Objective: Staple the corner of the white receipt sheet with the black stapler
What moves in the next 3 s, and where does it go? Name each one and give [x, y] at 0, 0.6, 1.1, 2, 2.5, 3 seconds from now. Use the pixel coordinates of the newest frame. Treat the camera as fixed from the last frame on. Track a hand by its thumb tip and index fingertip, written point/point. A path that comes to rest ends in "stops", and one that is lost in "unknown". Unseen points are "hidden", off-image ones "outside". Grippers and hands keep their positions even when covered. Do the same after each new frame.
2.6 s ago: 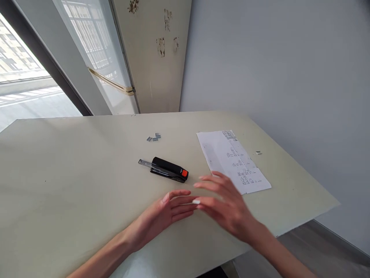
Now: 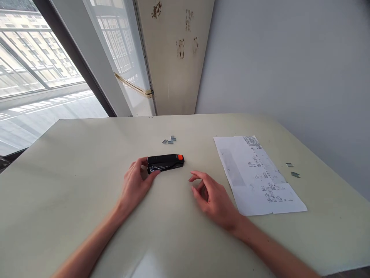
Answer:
black stapler with orange button: [165, 162] [160, 143] stops
white printed receipt sheet: [257, 173] [257, 173] [260, 171] [187, 213] [172, 216] [162, 211]
left hand: [158, 170]/[152, 162] [153, 150]/[146, 143] [151, 161]/[140, 145] [150, 175]/[150, 165] [148, 174]/[148, 162] [143, 169]/[141, 160]
right hand: [195, 189]/[190, 176] [195, 193]/[185, 186] [232, 175]/[226, 168] [208, 225]/[202, 228] [216, 174]/[214, 176] [208, 166]/[205, 167]

